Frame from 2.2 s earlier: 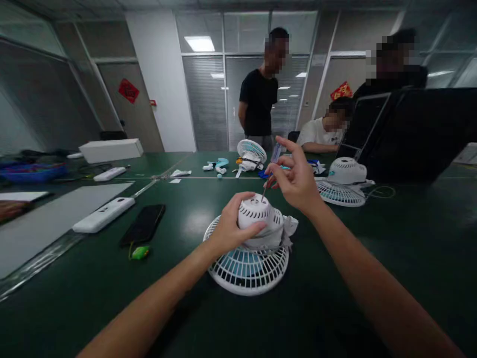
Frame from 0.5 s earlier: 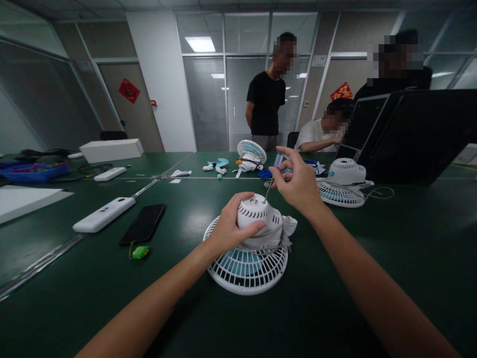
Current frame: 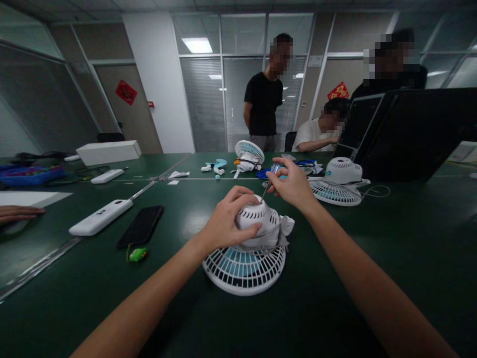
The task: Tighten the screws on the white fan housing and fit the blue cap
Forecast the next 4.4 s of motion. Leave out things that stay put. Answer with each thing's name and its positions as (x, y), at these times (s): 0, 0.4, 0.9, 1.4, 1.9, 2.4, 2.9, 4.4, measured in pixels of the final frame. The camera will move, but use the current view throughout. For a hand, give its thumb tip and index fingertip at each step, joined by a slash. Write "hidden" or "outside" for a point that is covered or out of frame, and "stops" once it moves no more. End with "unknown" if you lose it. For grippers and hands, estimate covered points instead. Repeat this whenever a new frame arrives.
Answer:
left hand: (260, 225)/(261, 206) (262, 223)/(263, 205) (262, 228)/(265, 207) (262, 227)/(264, 207) (261, 227)/(263, 206) (263, 228)/(266, 200) (265, 207)/(266, 208) (264, 209)/(266, 208)
right hand: (266, 173)/(270, 162) (267, 169)/(272, 152) (266, 176)/(272, 166) (268, 169)/(273, 150) (267, 169)/(273, 148) (273, 159)/(269, 150) (267, 161)/(263, 149) (265, 165)/(258, 148)

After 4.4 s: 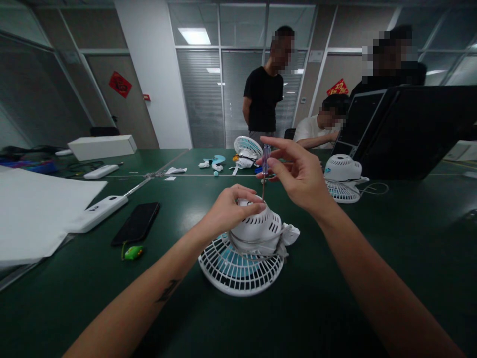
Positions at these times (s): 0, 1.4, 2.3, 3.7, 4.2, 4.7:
purple-handled screwdriver: (265, 170) (313, 256) stops
round blue cap: hidden (363, 258) (318, 211) (249, 203) stops
left hand: (264, 207)/(266, 205) (258, 205)/(257, 202) (270, 221)/(254, 185) (272, 222)/(255, 182) (271, 220)/(253, 181) (270, 219)/(262, 191)
right hand: (266, 160)/(259, 142) (297, 240)/(293, 239) (320, 222)/(313, 207) (249, 201)/(252, 201) (245, 203)/(244, 201) (239, 200)/(263, 198)

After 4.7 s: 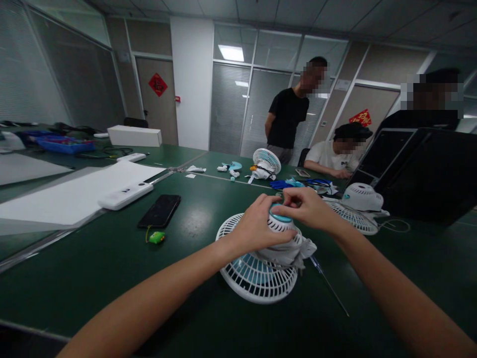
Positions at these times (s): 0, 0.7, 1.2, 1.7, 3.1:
left hand: (294, 233)/(288, 205) (286, 220)/(286, 210) (286, 219)/(286, 208) (289, 217)/(289, 210) (285, 215)/(300, 217)
right hand: (268, 209)/(289, 211) (272, 203)/(291, 216) (278, 211)/(276, 209) (279, 203)/(278, 205) (283, 249)/(272, 214)

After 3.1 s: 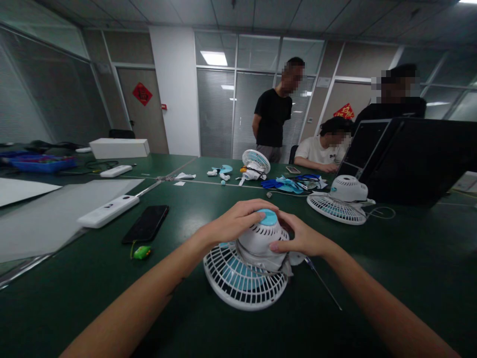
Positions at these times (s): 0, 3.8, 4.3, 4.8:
white desk fan: (252, 259) (427, 268) stops
round blue cap: (267, 217) hidden (404, 311) (412, 306)
left hand: (267, 215)/(282, 216) (237, 229)/(235, 219) stops

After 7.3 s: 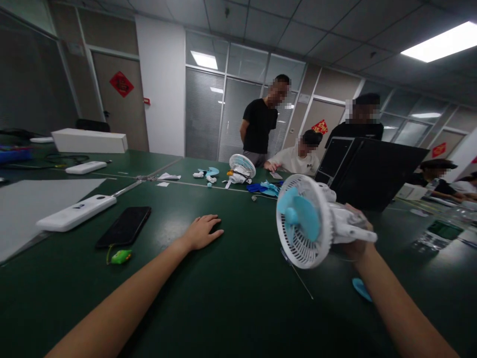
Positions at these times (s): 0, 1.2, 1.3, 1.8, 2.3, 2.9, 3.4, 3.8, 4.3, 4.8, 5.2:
white desk fan: (319, 222) (236, 272) (235, 271) (235, 273) (232, 291) (252, 273) (251, 276) (243, 279) (241, 276) (247, 266) (251, 260)
purple-handled screwdriver: (299, 275) (299, 275) (299, 275) (299, 275) (299, 275) (299, 275) (299, 275) (299, 275) (296, 235) (277, 210) (273, 212)
left hand: (223, 231)/(223, 222) (235, 224)/(239, 226) (236, 228)/(241, 229) (233, 236)/(242, 237) (238, 240)/(242, 244) (241, 270)/(253, 228) (243, 266)/(254, 230) (245, 267)/(250, 229) (244, 270)/(253, 234) (246, 274)/(258, 257) (248, 273)/(259, 257)
right hand: (332, 200)/(322, 200) (360, 264)/(357, 261) (357, 262)/(355, 262) (357, 258)/(365, 266) (318, 229)/(316, 225) (252, 249)/(254, 255) (253, 252)/(253, 256) (273, 235)/(289, 243) (283, 212)/(281, 216) (289, 184)/(285, 165) (282, 190)/(274, 176)

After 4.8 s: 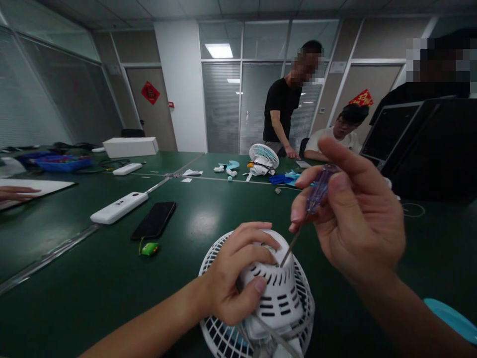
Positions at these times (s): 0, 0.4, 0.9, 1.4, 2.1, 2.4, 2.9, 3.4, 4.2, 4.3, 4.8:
purple-handled screwdriver: (307, 212) (301, 214) (305, 213) (304, 217) (291, 218) (297, 219) (300, 221) (307, 222) (303, 224) (302, 223) hidden
right hand: (325, 171)/(318, 142) (314, 179)/(301, 159) (319, 180)/(303, 161) (303, 198)/(314, 168) (294, 206)/(290, 169) (290, 208)/(295, 174) (300, 205)/(291, 171) (313, 197)/(296, 184) (295, 216)/(300, 186) (296, 211)/(296, 183) (296, 206)/(291, 175)

